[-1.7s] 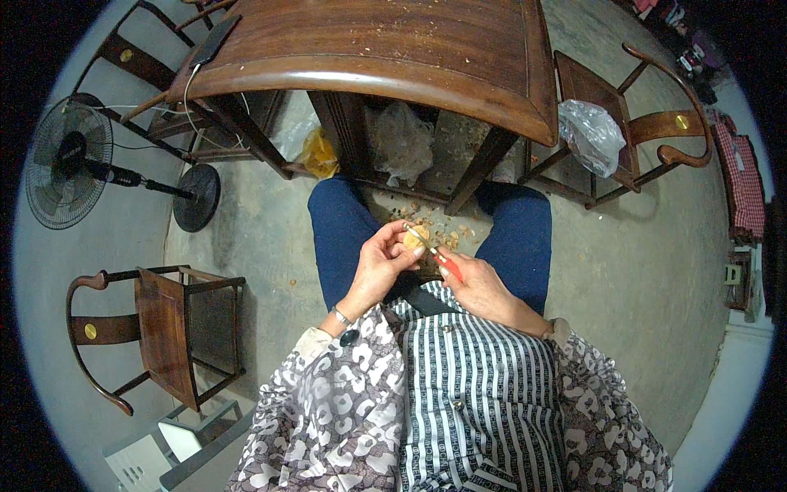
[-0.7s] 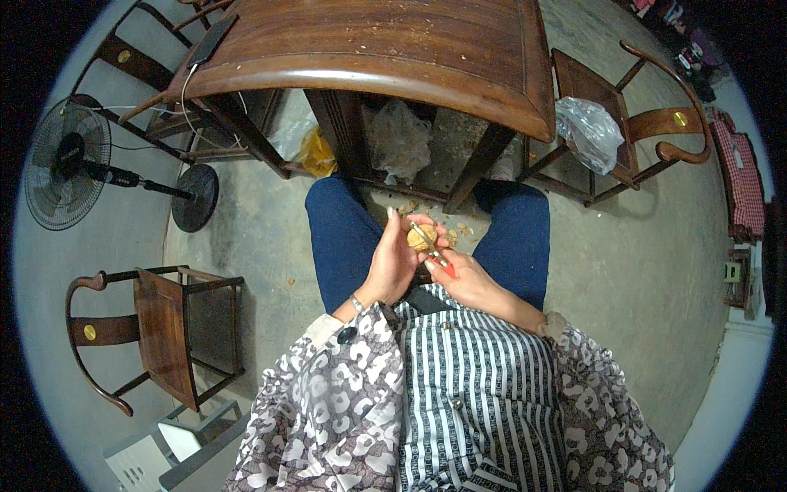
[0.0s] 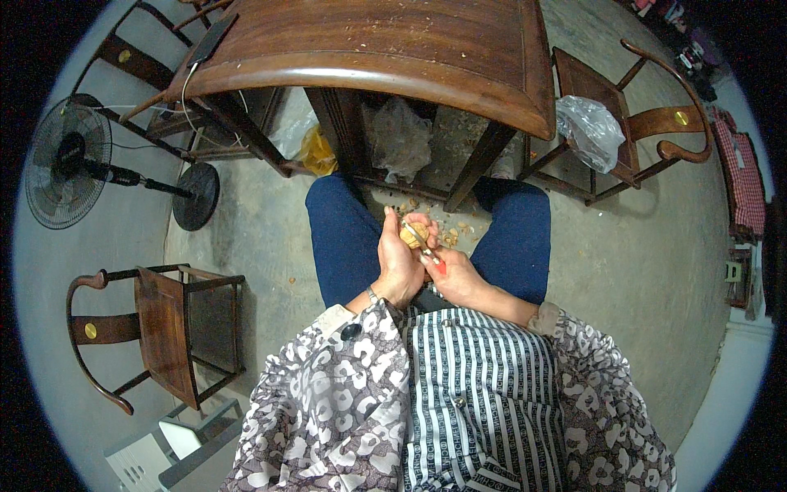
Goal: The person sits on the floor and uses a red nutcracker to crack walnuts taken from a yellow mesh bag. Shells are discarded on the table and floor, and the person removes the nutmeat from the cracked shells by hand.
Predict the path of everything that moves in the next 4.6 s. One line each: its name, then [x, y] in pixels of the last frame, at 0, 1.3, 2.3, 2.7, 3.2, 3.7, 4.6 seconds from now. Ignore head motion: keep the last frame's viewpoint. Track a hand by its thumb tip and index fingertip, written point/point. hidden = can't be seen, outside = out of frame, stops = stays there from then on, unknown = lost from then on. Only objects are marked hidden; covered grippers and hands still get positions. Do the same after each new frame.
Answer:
red-handled nutcracker: [433, 256] [444, 249] [448, 256] [445, 258] [440, 260] [436, 261] [437, 199]
walnut: [414, 234] [426, 228] [423, 239] [424, 243] [421, 240] [417, 239] [412, 168]
left hand: [386, 208]/[422, 220] [418, 221]/[433, 210] [432, 255]/[435, 224] [428, 257]/[433, 228] [392, 215]/[431, 223] [390, 213]/[423, 225] [395, 135]/[420, 134]
right hand: [422, 259]/[427, 262] [435, 249]/[441, 266] [440, 267]/[441, 270] [435, 270]/[430, 260] [426, 264]/[427, 259] [422, 263]/[427, 256] [418, 201]/[426, 209]

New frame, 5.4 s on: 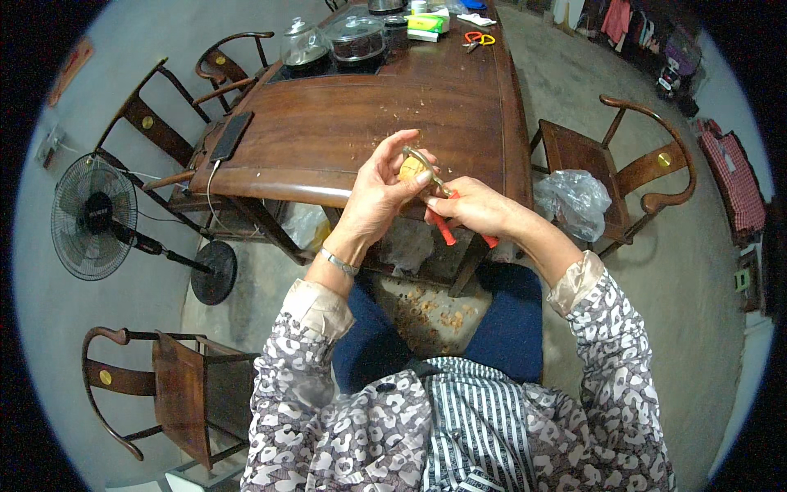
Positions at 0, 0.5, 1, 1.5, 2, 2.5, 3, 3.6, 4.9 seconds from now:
red-handled nutcracker: [446, 198] [444, 195] [433, 170] [415, 148] [409, 142] [414, 146] [428, 112] stops
walnut: [414, 170] [415, 165] [411, 143] [398, 124] [393, 125] [388, 124] [374, 124] [369, 117] [351, 147]
left hand: [427, 175]/[419, 134] [430, 171]/[425, 137] [383, 126]/[425, 139] [368, 107]/[405, 116] [365, 109]/[402, 117] [380, 113]/[391, 115] [367, 118]/[372, 121] [372, 123]/[368, 108] [349, 156]/[343, 138]
right hand: [431, 205]/[437, 220] [429, 200]/[437, 217] [412, 168]/[428, 194] [396, 143]/[409, 168] [394, 145]/[407, 171] [399, 146]/[411, 165] [414, 128]/[433, 127] [382, 113]/[384, 108] [380, 123]/[384, 142]

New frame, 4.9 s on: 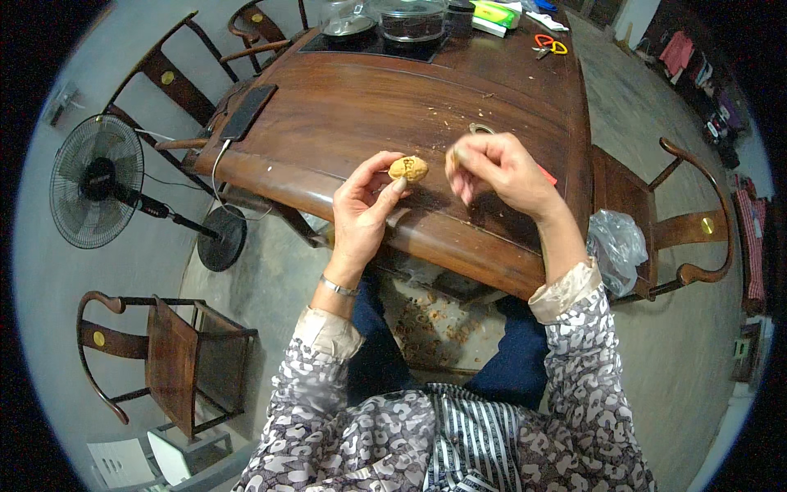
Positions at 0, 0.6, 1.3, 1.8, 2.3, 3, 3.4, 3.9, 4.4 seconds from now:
red-handled nutcracker: [512, 153] [512, 153] [512, 153] [512, 153] [512, 153] [512, 153] [497, 158] [486, 328] [447, 391]
walnut: [408, 170] [422, 173] [424, 174] [422, 175] [415, 171] [414, 168] [412, 165] [419, 291] [418, 372]
left hand: [404, 182]/[399, 154] [414, 188]/[408, 158] [421, 187]/[414, 158] [424, 188]/[411, 161] [417, 186]/[404, 157] [418, 186]/[399, 160] [414, 177]/[401, 153] [399, 288]/[424, 282] [411, 379]/[417, 359]
right hand: [454, 157]/[452, 180] [438, 175]/[427, 159] [430, 178]/[426, 160] [423, 182]/[420, 163] [420, 181]/[417, 160] [491, 145]/[501, 122] [504, 169]/[511, 163] [480, 320]/[472, 328] [448, 392]/[449, 379]

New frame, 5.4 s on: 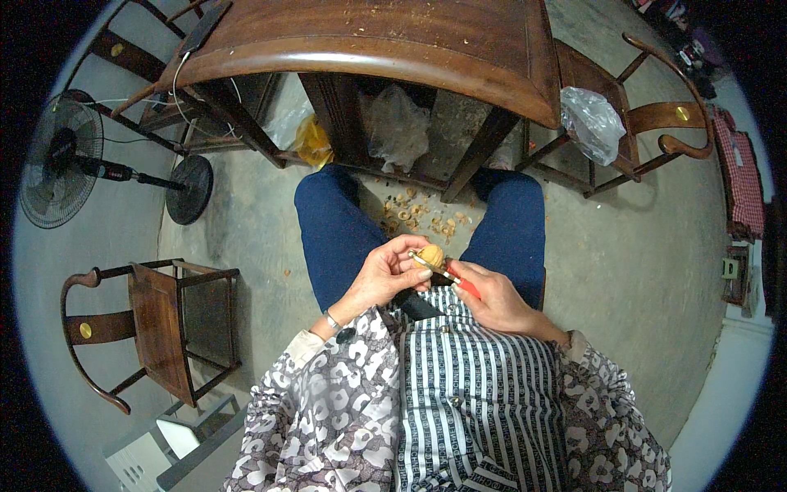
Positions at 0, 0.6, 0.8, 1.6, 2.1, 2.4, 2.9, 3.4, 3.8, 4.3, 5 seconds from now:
red-handled nutcracker: [454, 279] [460, 269] [466, 261] [467, 263] [466, 257] [466, 257] [464, 256] [462, 257] [460, 257] stops
walnut: [430, 257] [436, 250] [442, 246] [441, 247] [442, 246] [440, 245] [437, 243] [438, 244] [436, 242] [437, 240] [432, 245]
left hand: [425, 272]/[429, 244] [437, 270]/[440, 235] [443, 264]/[444, 231] [444, 265]/[446, 232] [447, 261]/[446, 231] [445, 259]/[445, 231] [444, 256]/[443, 232] [443, 256]/[445, 232] [440, 253]/[442, 229] [439, 250]/[444, 226] [423, 226]/[441, 228]
right hand: [459, 289]/[452, 261] [467, 279]/[463, 254] [472, 273]/[470, 251] [468, 270]/[465, 254] [466, 269]/[462, 252] [466, 266]/[463, 252] [464, 267]/[462, 254] [457, 266]/[465, 262] [454, 264]/[462, 261] [455, 261]/[464, 261] [453, 257]/[456, 258]

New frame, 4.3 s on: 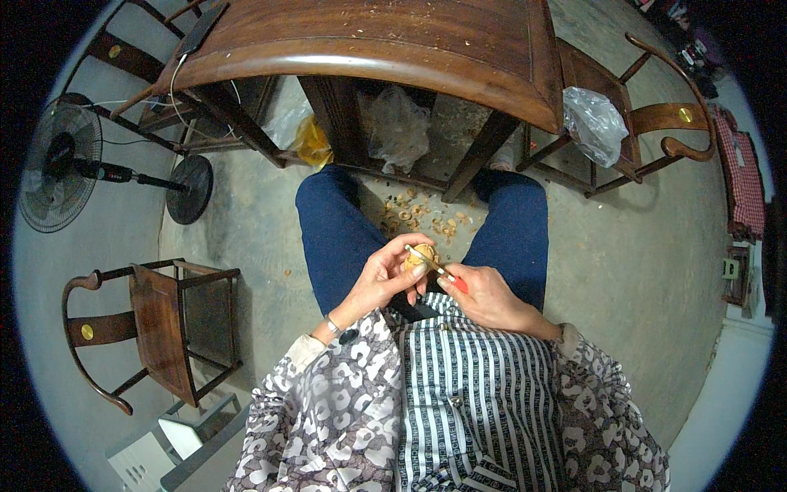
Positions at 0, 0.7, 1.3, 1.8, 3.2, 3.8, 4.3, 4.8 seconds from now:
red-handled nutcracker: [446, 274] [445, 269] [453, 256] [505, 68] [476, 23] stops
walnut: [421, 257] [414, 262] [406, 256] [368, 179] [427, 183] [429, 201] stops
left hand: [422, 268]/[429, 242] [403, 241]/[426, 244] [386, 226]/[421, 231] [359, 154]/[376, 159] [409, 179]/[432, 162] [424, 199]/[428, 179] [421, 204]/[428, 186] [413, 208]/[426, 192]
right hand: [443, 281]/[454, 282] [440, 277]/[444, 277] [448, 262]/[452, 271] [494, 70]/[507, 74] [430, 201]/[436, 171] [437, 218]/[435, 181] [434, 222]/[430, 188] [441, 217]/[433, 190]

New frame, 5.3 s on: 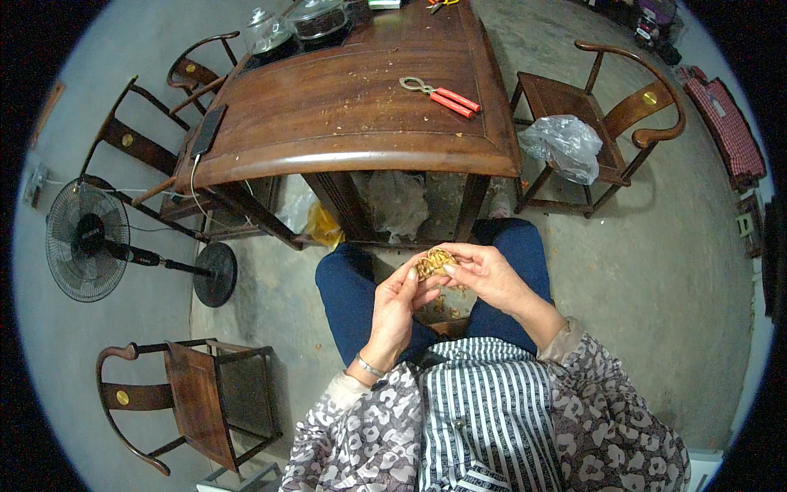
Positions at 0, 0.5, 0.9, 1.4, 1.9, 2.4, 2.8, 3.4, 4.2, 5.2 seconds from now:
walnut: [435, 262] [439, 264] [437, 273] [437, 276] [439, 278] [433, 274] [434, 275] [435, 270] [434, 273] [429, 285]
left hand: [415, 269]/[428, 254] [409, 268]/[422, 258] [421, 272]/[425, 259] [424, 276]/[431, 266] [427, 278]/[434, 262] [422, 279]/[423, 264] [425, 282]/[421, 271] [417, 275]/[423, 285] [420, 281]/[422, 289] [417, 278]/[425, 278]
right hand: [447, 269]/[435, 250] [451, 263]/[432, 252] [446, 271]/[433, 263] [442, 279]/[430, 266] [443, 278]/[427, 271] [441, 273]/[423, 270] [445, 270]/[425, 272] [438, 277]/[433, 258] [439, 282]/[432, 260] [435, 294]/[425, 268]

